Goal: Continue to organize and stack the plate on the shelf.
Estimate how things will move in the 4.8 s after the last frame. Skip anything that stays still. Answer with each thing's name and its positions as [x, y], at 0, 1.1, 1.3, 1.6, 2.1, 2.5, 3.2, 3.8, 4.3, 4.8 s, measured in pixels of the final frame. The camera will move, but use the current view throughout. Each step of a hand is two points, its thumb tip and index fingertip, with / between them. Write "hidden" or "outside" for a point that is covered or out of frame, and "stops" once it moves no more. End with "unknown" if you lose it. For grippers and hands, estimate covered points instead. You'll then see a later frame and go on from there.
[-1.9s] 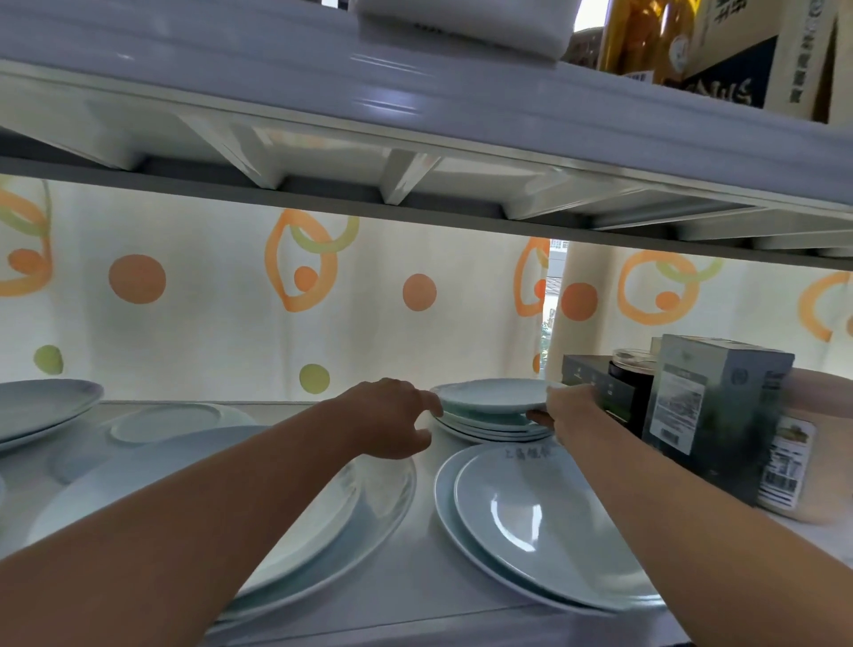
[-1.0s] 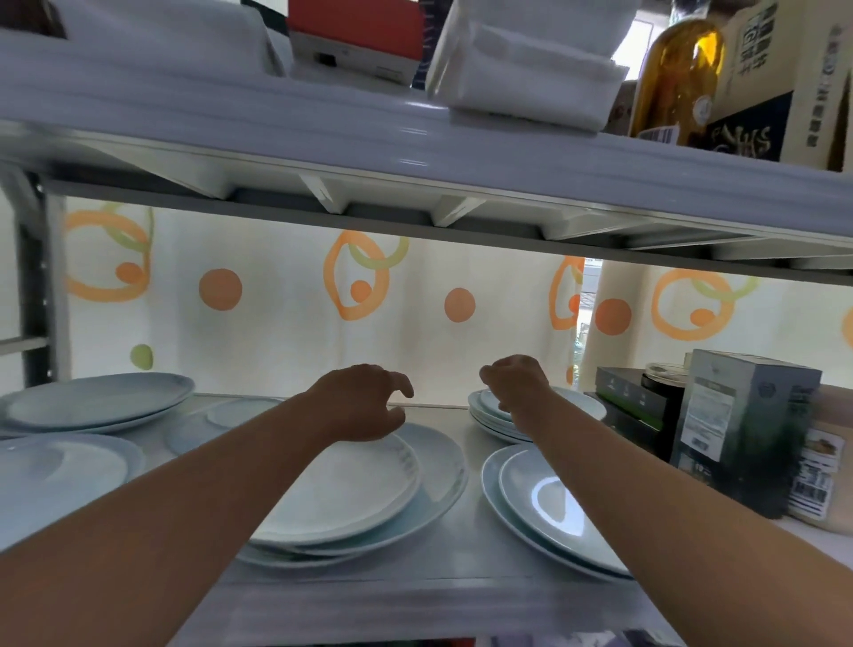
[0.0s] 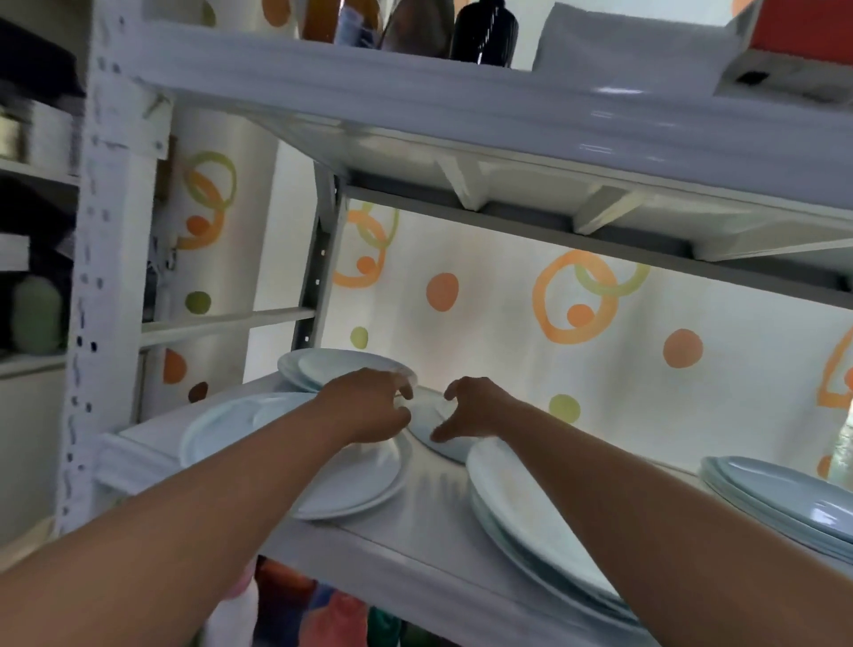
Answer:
pale blue side plate: [437, 420] [459, 414] [459, 409] [479, 397] [516, 367] [615, 353] [701, 425] [770, 483] [798, 489] [768, 479]
left hand: [405, 406]/[416, 389] [403, 403]/[414, 387] [406, 404]/[418, 386] [414, 402]/[423, 386] [498, 406]/[502, 384] [638, 446]/[647, 403] [755, 495]/[761, 451] [771, 511]/[775, 469] [775, 509]/[774, 465] [532, 435]/[538, 407]
right hand: [430, 433]/[447, 397] [441, 417]/[433, 395] [449, 408]/[438, 392] [475, 388]/[455, 358] [591, 375]/[568, 327] [740, 387]/[727, 359] unknown

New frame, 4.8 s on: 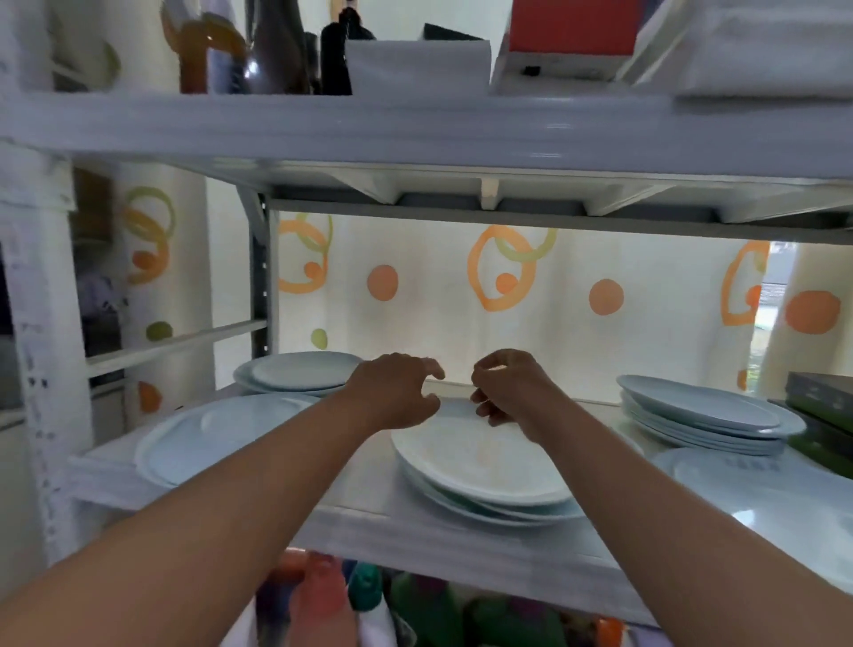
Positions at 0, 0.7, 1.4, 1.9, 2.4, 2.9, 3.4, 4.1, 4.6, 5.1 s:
small pale blue saucer: [308, 370] [308, 370] [312, 370] [300, 370] [336, 353] [477, 336] [648, 359] [686, 389] [703, 394] [716, 395]
left hand: [438, 392]/[447, 368] [245, 402]/[253, 386] [224, 393]/[235, 383] [226, 379]/[235, 371] [287, 358]/[295, 338] [477, 362]/[483, 330] [610, 391]/[618, 353] [611, 402]/[618, 379] [583, 394]/[591, 372] [451, 384]/[457, 364]
right hand: [477, 375]/[473, 372] [288, 392]/[311, 393] [327, 387]/[326, 385] [326, 370]/[320, 372] [365, 349]/[349, 341] [538, 344]/[518, 340] [719, 376]/[688, 362] [750, 414]/[732, 395] [705, 392]/[689, 380] [528, 369]/[519, 355]

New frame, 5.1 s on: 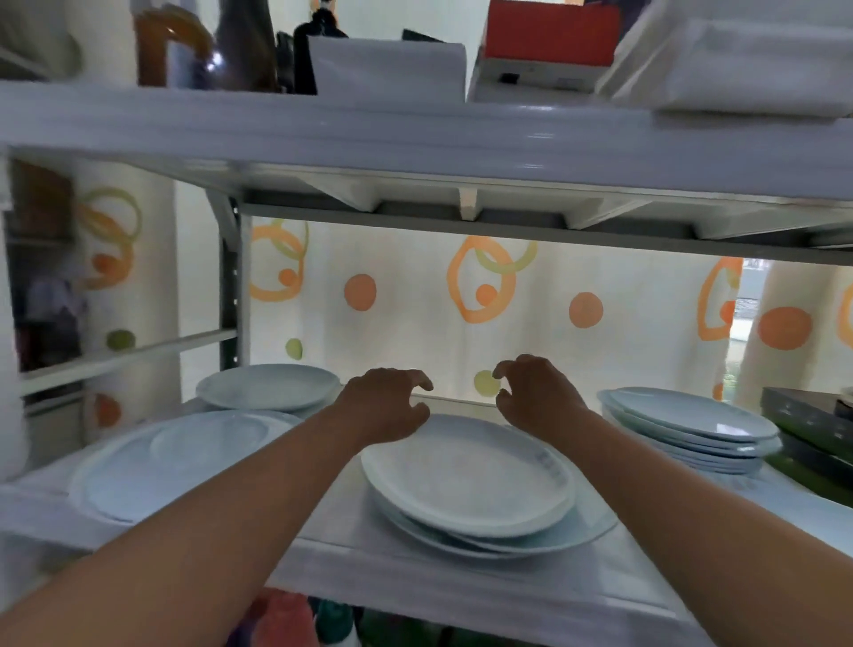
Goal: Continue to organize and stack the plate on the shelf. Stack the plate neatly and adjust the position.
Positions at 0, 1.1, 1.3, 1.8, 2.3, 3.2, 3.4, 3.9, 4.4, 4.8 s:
medium pale blue plate: [268, 387] [252, 386] [248, 385] [254, 383] [261, 373] [688, 456] [773, 483] outside outside outside
left hand: [426, 402]/[433, 380] [193, 411]/[206, 394] [189, 407]/[202, 391] [183, 396]/[196, 382] [222, 388]/[232, 359] [591, 446]/[589, 435] [661, 484]/[660, 484] [786, 578]/[799, 572] [799, 568]/[791, 568] [764, 580]/[772, 571]
right hand: [506, 385]/[498, 371] [324, 396]/[313, 397] [315, 394]/[311, 399] [317, 391]/[307, 393] [327, 375]/[316, 368] [708, 454]/[680, 439] [806, 517]/[781, 492] outside outside outside

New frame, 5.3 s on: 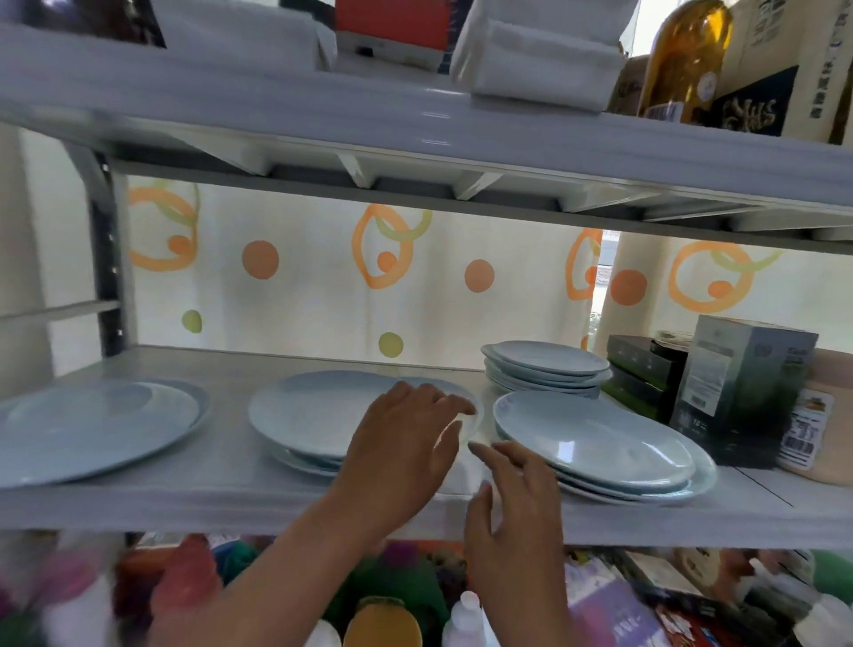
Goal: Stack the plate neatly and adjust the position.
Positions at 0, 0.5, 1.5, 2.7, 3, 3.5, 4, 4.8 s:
pale plate with patterned rim: [340, 414] [349, 413] [433, 369] [632, 431] [621, 430] stops
glossy pale blue plate: [408, 423] [408, 423] [408, 423] [408, 423] [408, 423] [408, 423] [369, 415] [489, 335]
left hand: [461, 419]/[475, 400] [304, 463]/[319, 460] [396, 413]/[403, 404] [608, 464]/[615, 441] [559, 458]/[568, 432] [422, 460]/[431, 434] [412, 464]/[416, 466] [478, 354]/[481, 348]
right hand: [484, 487]/[467, 443] [361, 466]/[357, 457] [473, 424]/[468, 409] [690, 540]/[662, 469] [631, 499]/[610, 450] [472, 461]/[452, 426] [430, 472]/[426, 465] [532, 379]/[530, 374]

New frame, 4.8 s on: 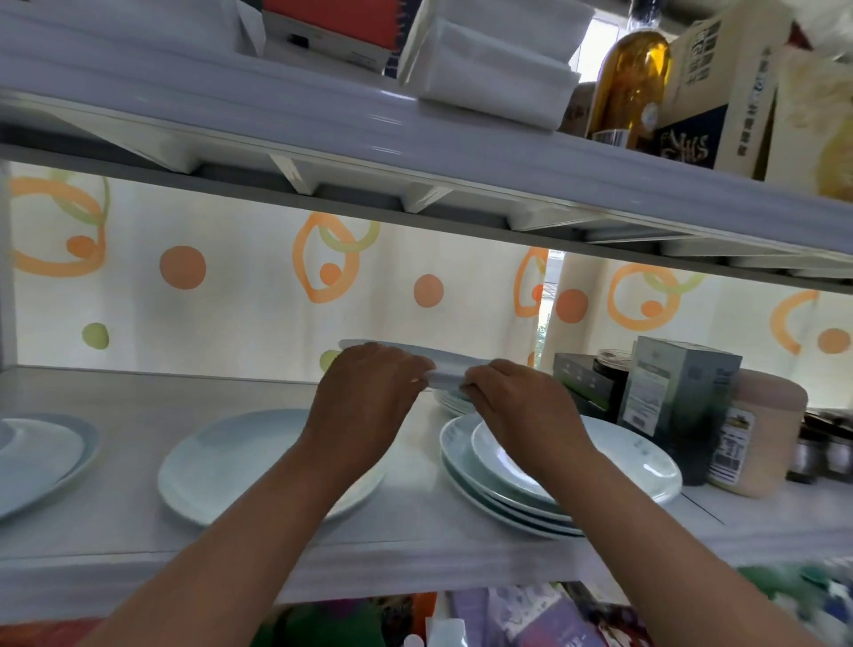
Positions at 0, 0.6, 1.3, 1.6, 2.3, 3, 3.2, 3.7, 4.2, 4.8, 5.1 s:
glossy pale blue plate: [433, 364] [470, 362] [483, 366] [483, 360] [547, 422] [545, 451] [561, 458] stops
pale plate with patterned rim: [260, 467] [260, 467] [260, 467] [260, 467] [260, 467] [260, 467] [260, 467] [272, 468] [307, 408] [572, 401] [627, 428]
left hand: [422, 382]/[425, 374] [428, 382]/[433, 350] [433, 396]/[441, 372] [438, 391]/[446, 370] [508, 442]/[510, 438] [467, 459]/[499, 446] [447, 471]/[455, 441] [264, 541]/[275, 521] [274, 480]/[274, 484] [547, 432]/[540, 438] [596, 445]/[590, 447]
right hand: [479, 407]/[478, 402] [512, 372]/[501, 369] [517, 387]/[506, 380] [526, 369]/[509, 362] [614, 485]/[586, 450] [600, 509]/[566, 461] [531, 525]/[504, 484] [342, 510]/[325, 488] [380, 469]/[376, 461] [638, 449]/[629, 442] [679, 476]/[668, 466]

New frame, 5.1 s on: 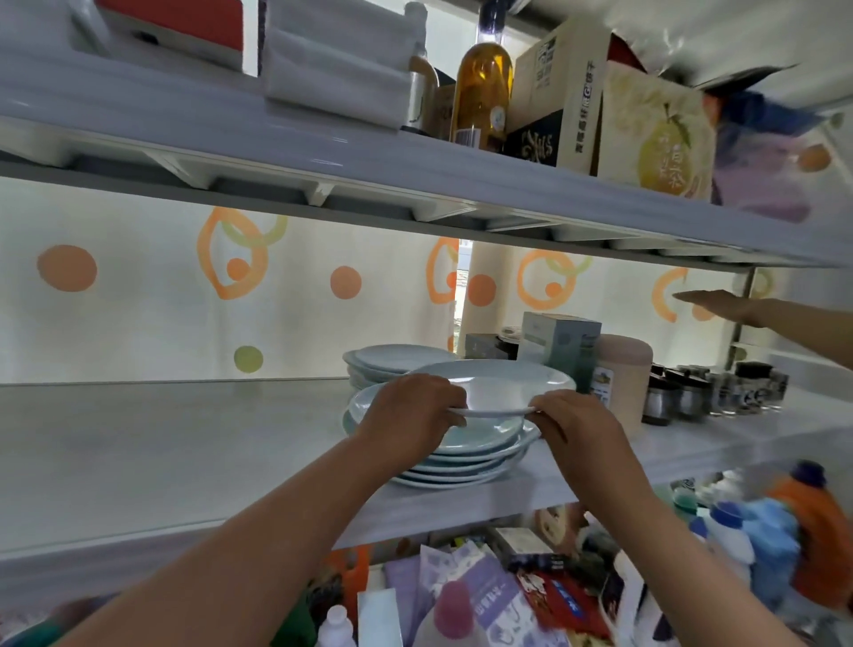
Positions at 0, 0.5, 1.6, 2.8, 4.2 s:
pale plate with patterned rim: [490, 387] [475, 403] [447, 397] stops
pale blue deep plate: outside outside outside outside [271, 308]
left hand: [465, 404]/[464, 407] [453, 423]/[460, 426] outside outside [238, 359]/[250, 344]
right hand: [536, 423]/[527, 416] [543, 447]/[514, 408] outside outside [298, 326]/[298, 310]

